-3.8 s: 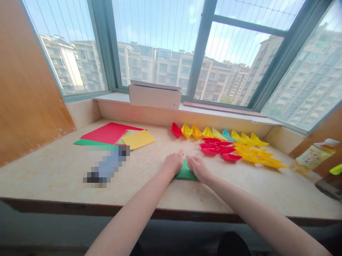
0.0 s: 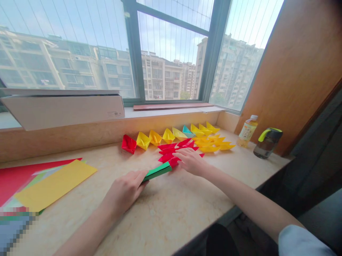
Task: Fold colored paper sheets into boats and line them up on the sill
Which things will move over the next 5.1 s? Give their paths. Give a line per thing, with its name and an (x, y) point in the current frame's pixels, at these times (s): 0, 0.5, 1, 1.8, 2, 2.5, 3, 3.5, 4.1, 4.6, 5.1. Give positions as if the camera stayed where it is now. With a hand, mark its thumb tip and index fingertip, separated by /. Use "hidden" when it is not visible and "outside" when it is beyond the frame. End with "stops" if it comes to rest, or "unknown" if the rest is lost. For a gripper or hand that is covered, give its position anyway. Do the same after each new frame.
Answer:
green folded paper: (152, 174) (146, 173) (146, 172) (150, 173) (147, 177) (147, 181) (146, 177) (147, 178) (149, 171) (148, 172) (143, 173)
left hand: (145, 182)/(150, 174) (143, 179)/(147, 174) (141, 183)/(142, 173) (144, 176)/(150, 166) (150, 179)/(155, 172) (148, 177)/(156, 169) (152, 183)/(155, 177) (153, 189)/(154, 188) (145, 183)/(148, 175) (146, 184)/(149, 178) (147, 179)/(144, 182)
right hand: (179, 161)/(173, 156) (207, 149)/(199, 144) (145, 179)/(146, 182) (152, 170)/(151, 165) (150, 174)/(153, 166) (150, 175)/(154, 160) (159, 164)/(157, 149) (163, 166)/(159, 151) (163, 167)/(160, 168) (165, 160)/(164, 151) (163, 167)/(158, 155)

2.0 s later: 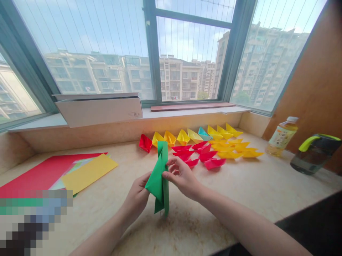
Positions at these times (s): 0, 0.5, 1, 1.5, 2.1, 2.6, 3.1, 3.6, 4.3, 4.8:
green folded paper: (159, 178) (160, 182) (159, 177) (159, 178) (162, 172) (161, 172) (156, 173) (157, 172) (160, 150) (161, 153)
left hand: (162, 180)/(167, 173) (160, 179)/(169, 170) (164, 185)/(168, 178) (165, 191)/(166, 190) (158, 184)/(161, 175) (159, 185)/(162, 178) (160, 179)/(157, 182) (153, 173)/(156, 177) (134, 161)/(141, 160) (137, 163)/(137, 159)
right hand: (163, 175)/(166, 167) (163, 176)/(167, 161) (172, 166)/(171, 150) (175, 168)/(172, 152) (176, 169)/(173, 170) (178, 162)/(178, 153) (176, 169)/(171, 156) (185, 163)/(175, 156) (183, 155)/(181, 147) (179, 158)/(179, 155)

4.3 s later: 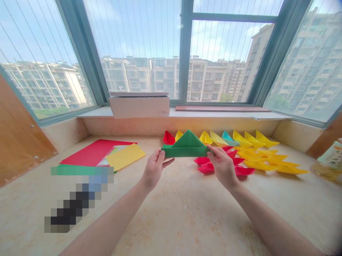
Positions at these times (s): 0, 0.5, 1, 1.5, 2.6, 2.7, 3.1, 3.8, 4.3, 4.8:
green folded paper: (187, 146) (187, 148) (192, 149) (194, 149) (194, 151) (194, 151) (189, 150) (188, 148) (188, 153) (187, 150)
left hand: (165, 151)/(169, 151) (166, 153)/(165, 150) (173, 163)/(172, 151) (174, 165)/(173, 153) (172, 161)/(174, 157) (172, 161)/(174, 161) (168, 156)/(168, 150) (165, 156)/(169, 151) (176, 171)/(177, 153) (170, 162)/(173, 150)
right hand: (208, 153)/(206, 146) (204, 156)/(204, 153) (210, 153)/(208, 149) (212, 153)/(210, 149) (215, 153)/(215, 150) (216, 153)/(215, 150) (211, 156)/(210, 152) (208, 154)/(207, 151) (210, 153)/(210, 152) (205, 157)/(206, 148)

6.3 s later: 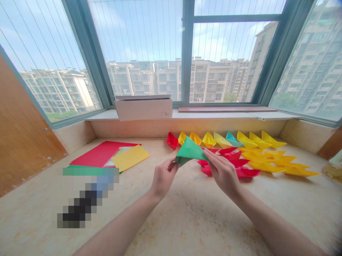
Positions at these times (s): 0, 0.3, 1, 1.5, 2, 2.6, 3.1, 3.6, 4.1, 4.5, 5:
green folded paper: (190, 151) (187, 156) (182, 153) (191, 158) (188, 156) (187, 155) (190, 159) (196, 168) (197, 169) (190, 170) (191, 166)
left hand: (179, 164)/(180, 159) (189, 170)/(189, 169) (188, 167)/(188, 160) (192, 173)/(193, 166) (188, 167)/(191, 170) (186, 166)/(187, 170) (191, 171)/(190, 173) (197, 181)/(188, 192) (196, 181)/(187, 189) (180, 164)/(176, 176) (183, 162)/(185, 167)
right hand: (210, 163)/(204, 152) (204, 168)/(197, 158) (197, 175)/(187, 161) (202, 161)/(195, 154) (203, 168)/(203, 148) (200, 171)/(191, 160) (206, 160)/(196, 170) (207, 159)/(197, 162) (206, 159)/(198, 158) (199, 171)/(193, 167) (194, 172)/(190, 169)

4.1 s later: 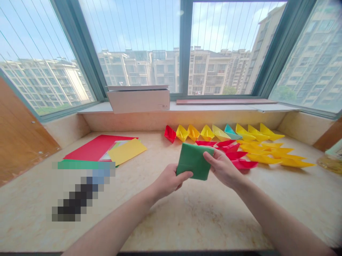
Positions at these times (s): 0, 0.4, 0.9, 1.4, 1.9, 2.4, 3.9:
green folded paper: (194, 161) (187, 163) (189, 158) (190, 162) (184, 154) (192, 144) (184, 154)
left hand: (194, 174)/(185, 181) (178, 157)/(173, 169) (181, 155)/(182, 160) (185, 163)/(185, 161) (175, 162)/(187, 157) (171, 152)/(170, 138) (176, 157)/(170, 147)
right hand: (204, 152)/(196, 151) (196, 164)/(191, 160) (192, 164)/(187, 162) (191, 170)/(188, 169) (198, 161)/(195, 151) (202, 151)/(202, 143) (199, 158)/(198, 151)

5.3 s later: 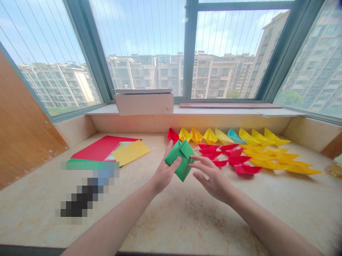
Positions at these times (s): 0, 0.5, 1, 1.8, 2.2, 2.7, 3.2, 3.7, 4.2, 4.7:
green folded paper: (181, 159) (192, 166) (194, 171) (198, 163) (190, 163) (183, 165) (186, 165) (181, 180) (184, 173) (187, 176)
left hand: (181, 157)/(173, 141) (190, 165)/(193, 163) (190, 166)/(196, 170) (191, 167)/(189, 182) (175, 154)/(191, 156) (181, 160)/(184, 155) (181, 161)/(183, 149) (180, 156)/(183, 164) (183, 162)/(187, 156) (189, 167)/(191, 160)
right hand: (194, 174)/(188, 166) (201, 160)/(201, 157) (198, 166)/(197, 152) (204, 159)/(198, 158) (204, 172)/(192, 161) (194, 180)/(184, 173) (196, 180)/(187, 171) (197, 190)/(184, 190) (197, 187)/(186, 182) (200, 180)/(191, 178)

